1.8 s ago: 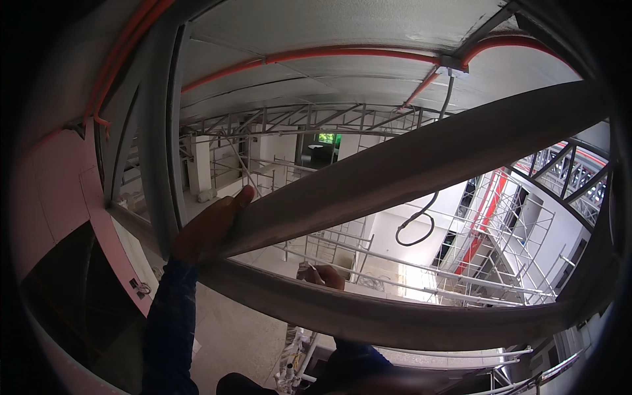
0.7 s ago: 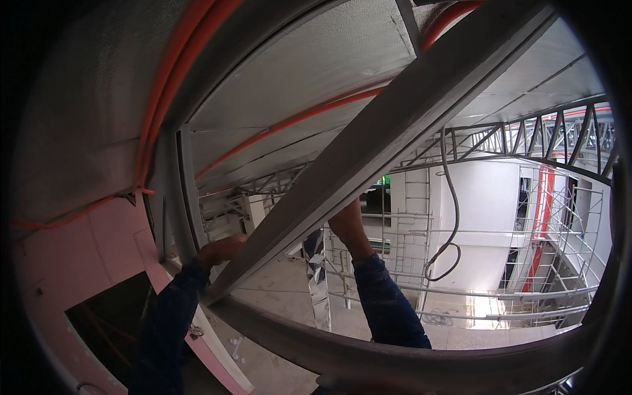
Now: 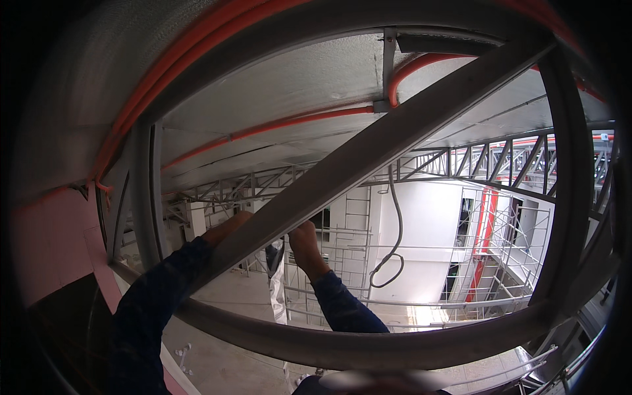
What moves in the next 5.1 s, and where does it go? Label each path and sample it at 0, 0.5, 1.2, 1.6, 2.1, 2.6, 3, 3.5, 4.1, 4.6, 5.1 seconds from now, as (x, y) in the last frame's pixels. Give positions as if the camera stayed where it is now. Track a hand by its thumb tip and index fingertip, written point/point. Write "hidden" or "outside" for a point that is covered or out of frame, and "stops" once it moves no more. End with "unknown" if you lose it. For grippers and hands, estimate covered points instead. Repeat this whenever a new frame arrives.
long foil tape strip with white backing: (276, 276) (274, 281) (269, 297) (261, 298) (269, 300) (268, 300) (272, 293) (257, 292) (221, 216) stops
left hand: (260, 230)/(260, 224) (269, 244)/(273, 237) (275, 245)/(276, 246) (271, 247)/(271, 247) (273, 235)/(267, 238) (272, 232)/(262, 238) (266, 229)/(264, 230) (236, 185)/(249, 195) (212, 195)/(219, 200) (215, 195)/(219, 199) (203, 211)/(213, 214)
right hand: (284, 222)/(277, 221) (314, 263)/(311, 255) (393, 335)/(404, 325) (316, 202)/(322, 199) (294, 221)/(295, 214) (292, 212)/(292, 200) (297, 221)/(296, 210) (289, 223)/(285, 216) (219, 194)/(223, 180) (221, 192)/(220, 186) (222, 188)/(223, 183)

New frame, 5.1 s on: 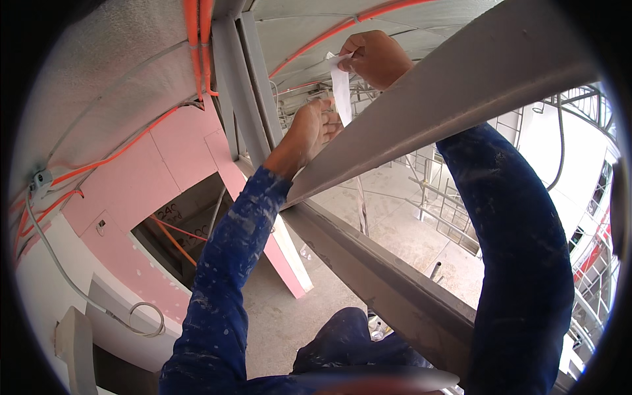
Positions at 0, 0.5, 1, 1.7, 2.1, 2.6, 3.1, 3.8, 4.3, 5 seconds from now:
long foil tape strip with white backing: (343, 103) (354, 98) (357, 201) (338, 99) (329, 101) (313, 104) (316, 107) (326, 99) (325, 95) (305, 94)
left hand: (321, 99)/(338, 101) (350, 125)/(356, 127) (356, 143)/(358, 133) (326, 89)/(324, 94) (315, 50)/(317, 57) (294, 40)/(299, 46) (301, 41)/(307, 49) (282, 31)/(294, 44) (287, 33)/(294, 52) (258, 16)/(261, 22)
right hand: (343, 67)/(345, 61) (348, 66)/(348, 61) (340, 85)/(342, 82) (335, 61)/(334, 57) (329, 61)/(323, 53) (318, 68)/(316, 65) (305, 48)/(312, 62) (305, 47)/(313, 40) (306, 43)/(311, 36) (292, 58)/(301, 54)

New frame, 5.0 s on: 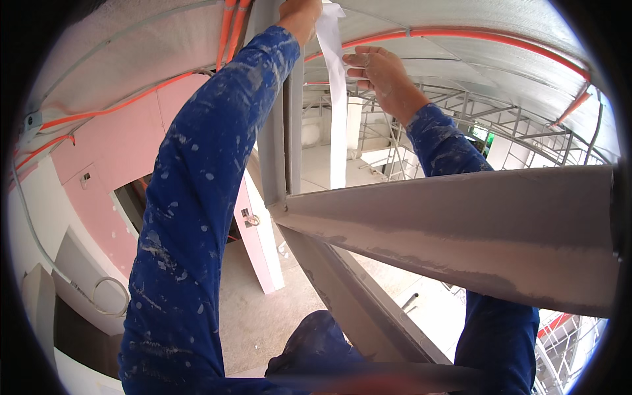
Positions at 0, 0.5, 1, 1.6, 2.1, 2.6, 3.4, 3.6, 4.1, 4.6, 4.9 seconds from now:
long foil tape strip with white backing: (338, 99) (340, 96) (355, 94) (372, 94) (371, 98) (385, 91) (349, 86) (363, 63) (343, 89) (322, 106) (323, 112)
left hand: outside/(314, 7) (315, 12)/(312, 12) (337, 1)/(340, 8) (321, 9)/(330, 21) (322, 14)/(311, 3) (316, 37)/(319, 35) (329, 33)/(329, 16) (317, 21)/(319, 10) (327, 20)/(329, 13) (326, 32)/(328, 20) (324, 32)/(328, 19)
right hand: (343, 57)/(351, 55) (358, 67)/(359, 65) (363, 30)/(363, 33) (358, 35)/(359, 31) (359, 38)/(357, 34) (367, 16)/(358, 13) (345, 20)/(331, 2) (354, 16)/(346, 1) (352, 24)/(345, 16) (386, 121)/(381, 112) (462, 275)/(460, 261)

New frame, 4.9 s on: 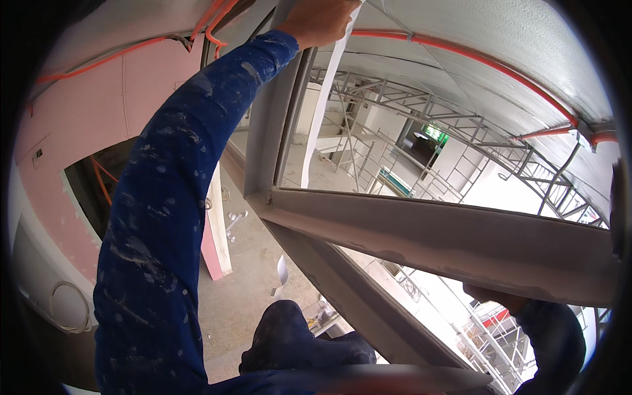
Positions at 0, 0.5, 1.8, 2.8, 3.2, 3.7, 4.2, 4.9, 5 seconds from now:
long foil tape strip with white backing: (323, 99) (326, 83) (343, 96) (389, 62) (351, 90) (352, 82) (354, 77) (360, 71) (361, 70)
right hand: (464, 278)/(459, 265) (440, 372)/(442, 355) (377, 0)/(372, 4) outside outside outside outside outside outside

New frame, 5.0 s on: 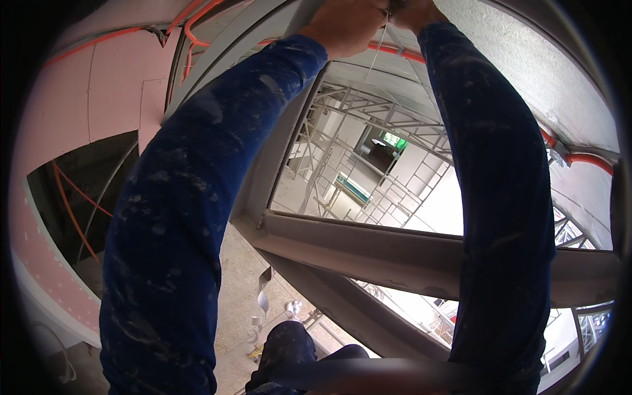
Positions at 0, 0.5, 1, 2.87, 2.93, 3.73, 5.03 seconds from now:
long foil tape strip with white backing: (362, 84) (354, 94) (349, 94) (347, 95) (346, 92) (349, 82) (354, 70)
left hand: (369, 22)/(378, 16) (375, 24)/(378, 17) (378, 24)/(380, 20) (359, 27)/(369, 17) (358, 27)/(369, 16) (360, 23)/(376, 5) (379, 26)/outside
right hand: outside outside outside (463, 153)/(461, 157) (459, 119)/(455, 120) (429, 7)/outside (417, 11)/outside

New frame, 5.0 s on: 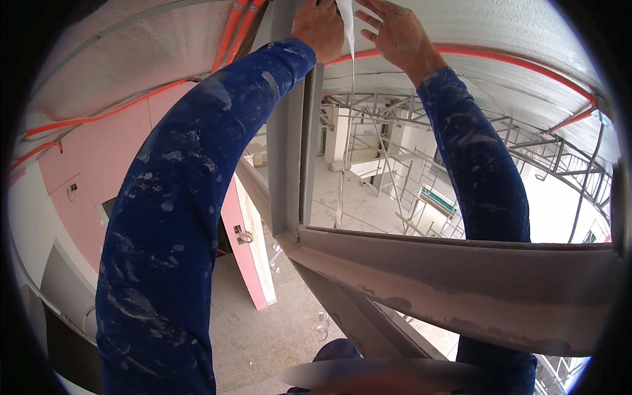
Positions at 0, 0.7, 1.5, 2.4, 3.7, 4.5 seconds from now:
long foil tape strip with white backing: (353, 84) (351, 88) (370, 115) (383, 123) (351, 109) (351, 106)
left hand: (357, 34)/(352, 2) (353, 33)/outside (345, 24)/outside (346, 19)/outside (363, 19)/outside (363, 21)/outside
right hand: (384, 3)/outside (368, 24)/(359, 17) (379, 21)/(370, 15) (390, 21)/(387, 15) (362, 17)/outside (392, 35)/(378, 4)

